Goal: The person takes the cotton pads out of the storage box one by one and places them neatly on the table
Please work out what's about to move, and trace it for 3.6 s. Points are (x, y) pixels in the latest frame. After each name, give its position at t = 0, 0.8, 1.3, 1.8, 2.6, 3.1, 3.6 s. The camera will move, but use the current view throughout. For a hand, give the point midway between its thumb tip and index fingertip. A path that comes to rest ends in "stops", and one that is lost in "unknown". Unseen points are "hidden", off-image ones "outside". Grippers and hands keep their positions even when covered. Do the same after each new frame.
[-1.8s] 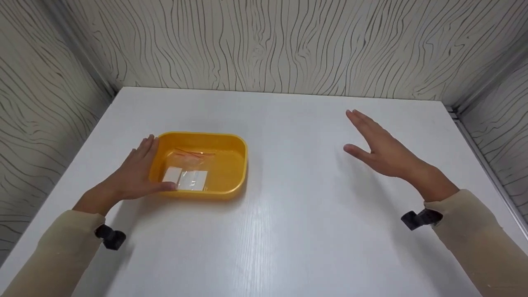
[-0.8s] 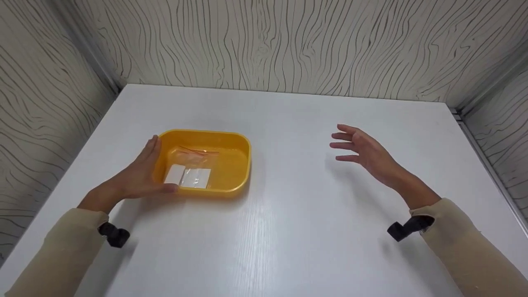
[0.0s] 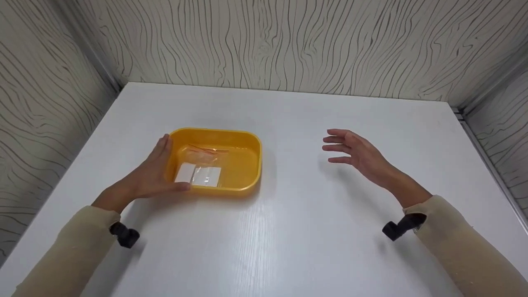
yellow plastic storage box: (214, 160) (224, 161) (224, 161) (231, 165) stops
left hand: (188, 167) (198, 169) (198, 168) (205, 172) stops
right hand: (340, 142) (319, 139) (300, 138) (282, 138) (240, 143) (236, 142) (231, 145)

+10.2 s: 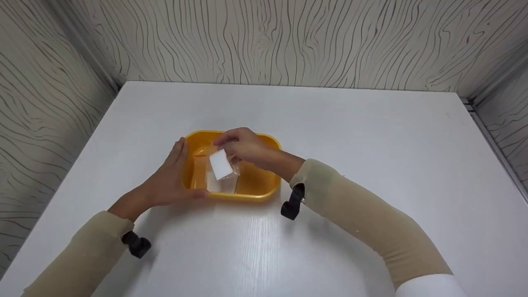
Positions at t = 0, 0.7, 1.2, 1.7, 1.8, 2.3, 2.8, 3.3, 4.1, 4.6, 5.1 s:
cotton pad in clear zip bag: (221, 163) (232, 157) (239, 154) (250, 152) (253, 151) (266, 149) (278, 152) (288, 154) (302, 159) (314, 161) (326, 161)
right hand: (226, 154) (237, 149) (244, 147) (257, 145) (259, 145) (274, 143) (286, 145) (297, 148) (310, 153) (321, 155) (332, 155)

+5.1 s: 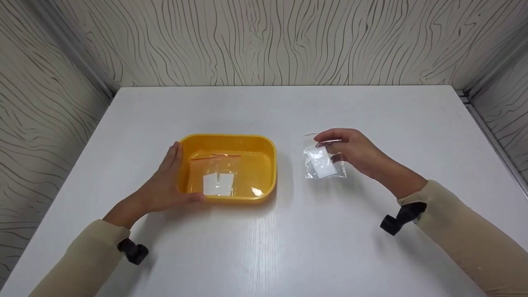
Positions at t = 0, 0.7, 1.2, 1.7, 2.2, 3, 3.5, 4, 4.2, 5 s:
cotton pad in clear zip bag: (323, 159) (336, 160) (344, 159) (356, 159) (370, 160) (392, 162) (411, 164) (426, 164) (430, 165) (442, 167)
right hand: (328, 154) (342, 154) (351, 154) (363, 153) (376, 155) (398, 157) (416, 158) (430, 158) (433, 159) (446, 161)

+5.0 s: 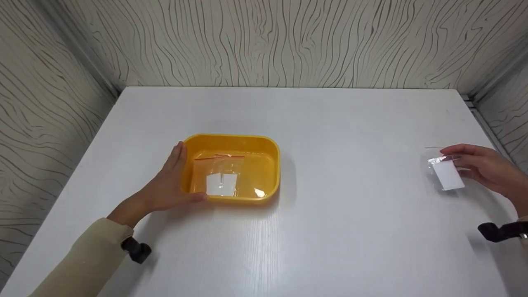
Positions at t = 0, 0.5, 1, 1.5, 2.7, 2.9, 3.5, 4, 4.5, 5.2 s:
right hand: (451, 166) (452, 166) (451, 169) (448, 169) (457, 167) (461, 164) (464, 158) (461, 154) (456, 152) (445, 153)

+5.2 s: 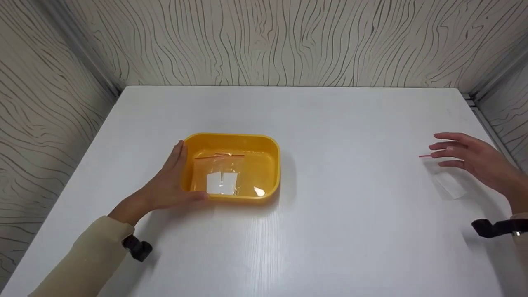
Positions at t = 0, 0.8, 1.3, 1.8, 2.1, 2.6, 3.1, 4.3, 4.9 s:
right hand: (445, 151) (426, 145) (408, 141) (401, 140) (396, 141) (391, 142) (381, 144) (360, 145) (349, 146)

